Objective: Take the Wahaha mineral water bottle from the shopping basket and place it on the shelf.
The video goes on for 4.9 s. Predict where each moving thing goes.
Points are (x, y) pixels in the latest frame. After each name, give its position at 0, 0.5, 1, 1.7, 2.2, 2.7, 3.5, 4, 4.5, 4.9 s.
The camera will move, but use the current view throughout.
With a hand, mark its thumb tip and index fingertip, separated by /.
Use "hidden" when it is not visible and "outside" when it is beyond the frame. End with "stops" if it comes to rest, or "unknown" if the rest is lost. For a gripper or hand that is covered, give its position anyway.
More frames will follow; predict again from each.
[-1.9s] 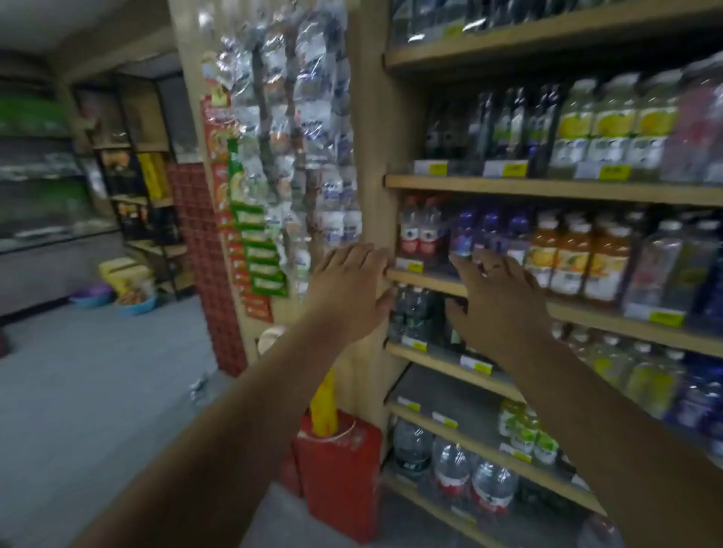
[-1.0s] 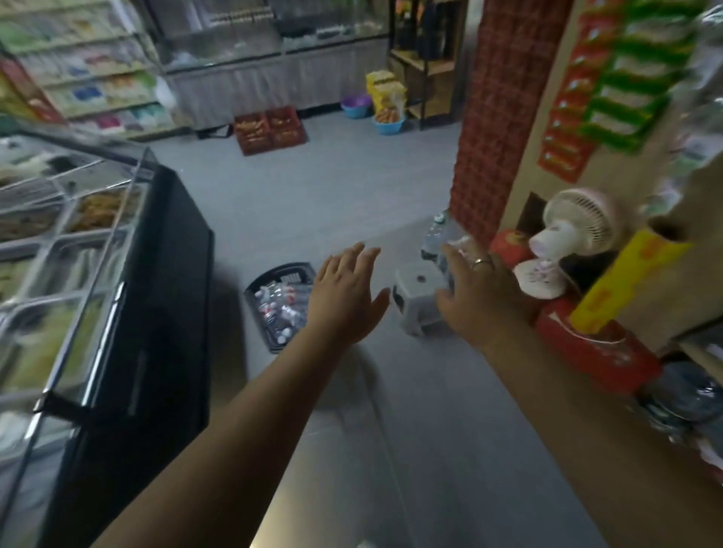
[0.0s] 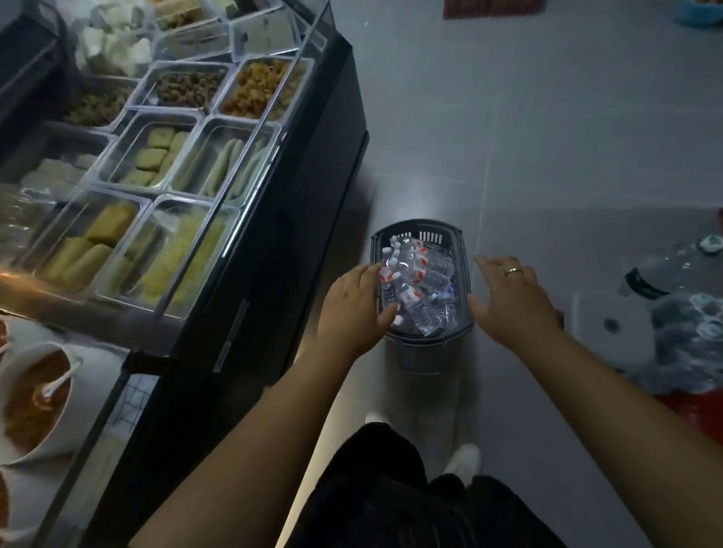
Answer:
black plastic shopping basket: (421, 285) (421, 285) (421, 285) (424, 276) (433, 278) (495, 241) outside hidden hidden hidden
Wahaha water bottle: (420, 311) (420, 311) (420, 311) (417, 306) (422, 302) (471, 248) outside hidden hidden hidden
Wahaha water bottle: hidden (421, 283) (421, 283) (420, 280) (429, 278) (505, 233) outside hidden hidden hidden
Wahaha water bottle: hidden (388, 292) (388, 292) (385, 283) (394, 276) (456, 219) outside hidden hidden hidden
Wahaha water bottle: hidden (423, 263) (423, 263) (422, 260) (435, 260) (516, 211) outside hidden hidden hidden
left hand: (398, 292)/(376, 251) (389, 220)/(374, 196) (393, 260)/(380, 246) (397, 272)/(383, 263) (406, 269)/(396, 253) (466, 215)/(461, 181) outside unknown
right hand: (471, 289)/(480, 249) (446, 227)/(454, 205) (449, 262)/(455, 247) (444, 279)/(455, 262) (457, 280)/(470, 269) unknown

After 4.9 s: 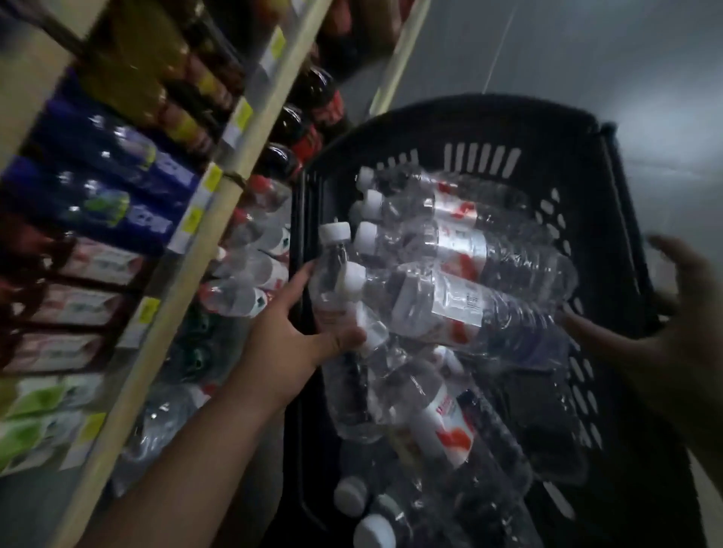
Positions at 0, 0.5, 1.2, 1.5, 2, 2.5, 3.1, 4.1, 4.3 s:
Wahaha water bottle: hidden hidden (396, 319) (397, 319) (379, 294) (149, 346) hidden hidden hidden
Wahaha water bottle: hidden hidden (416, 275) (417, 280) (423, 278) (324, 262) hidden outside outside

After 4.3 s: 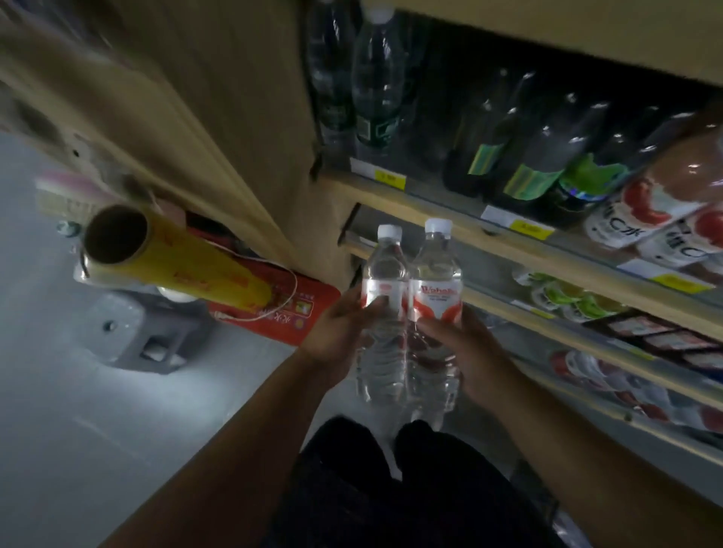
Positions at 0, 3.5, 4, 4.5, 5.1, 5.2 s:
Wahaha water bottle: (383, 316) (357, 242) (365, 225) (374, 207) (381, 199) (381, 193)
Wahaha water bottle: (435, 319) (412, 212) (413, 208) (411, 211) (414, 204) (414, 200)
left hand: (389, 303)/(395, 297) (370, 243)/(358, 232) unknown
right hand: (417, 323)/(417, 303) (394, 231)/(414, 206) (395, 229)/(415, 204) (396, 230)/(407, 209) (396, 228)/(413, 211) (397, 222)/(416, 207)

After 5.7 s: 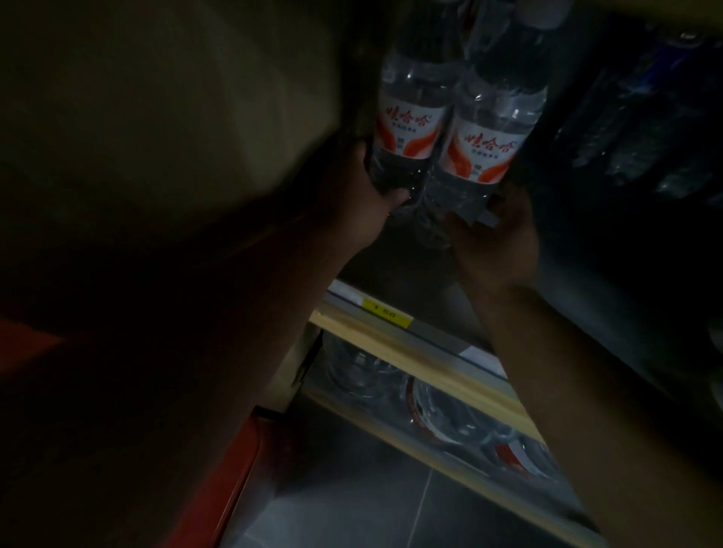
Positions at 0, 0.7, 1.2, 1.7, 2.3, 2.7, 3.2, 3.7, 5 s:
Wahaha water bottle: (411, 113) (418, 84) (406, 153) stops
Wahaha water bottle: (486, 130) (487, 99) (455, 170) stops
left hand: (407, 188)/(382, 140) (395, 179)/(378, 137) (446, 329)/(440, 223) outside unknown
right hand: (442, 204)/(486, 172) (448, 190)/(473, 180) (514, 352)/(575, 290) outside unknown

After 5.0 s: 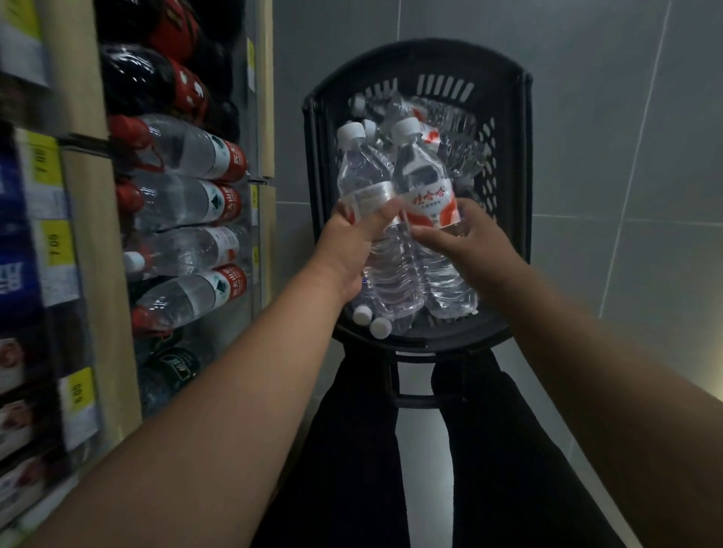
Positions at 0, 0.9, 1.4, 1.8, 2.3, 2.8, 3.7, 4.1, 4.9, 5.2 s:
Wahaha water bottle: (377, 224) outside hidden outside outside outside outside outside outside outside
Wahaha water bottle: (434, 217) hidden hidden hidden outside outside outside outside outside outside

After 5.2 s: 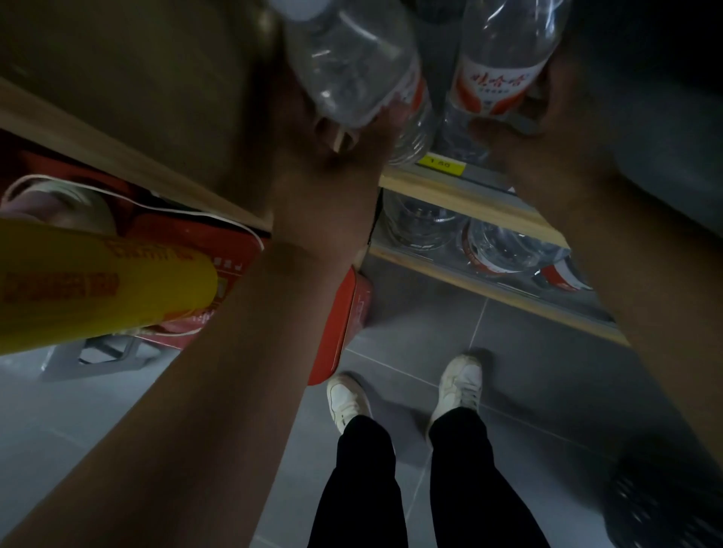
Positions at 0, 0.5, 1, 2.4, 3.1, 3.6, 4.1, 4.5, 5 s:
Wahaha water bottle: (367, 73) (413, 63) (414, 42) outside outside outside outside outside outside
Wahaha water bottle: (500, 68) (505, 68) (502, 54) outside outside outside outside outside outside
left hand: (401, 118)/(335, 71) (424, 112)/(362, 39) (445, 55)/(394, 6) (417, 45)/(379, 6) (427, 50)/(398, 16) (421, 45)/(399, 22) (425, 78)/outside (432, 157)/(424, 83) (567, 341)/(595, 259)
right hand: (462, 119)/(505, 52) (467, 118)/(511, 50) (454, 112)/(511, 47) (471, 43)/(527, 1) (468, 45)/outside (467, 21)/outside (462, 41)/outside (483, 151)/(529, 81) (609, 358)/(704, 318)

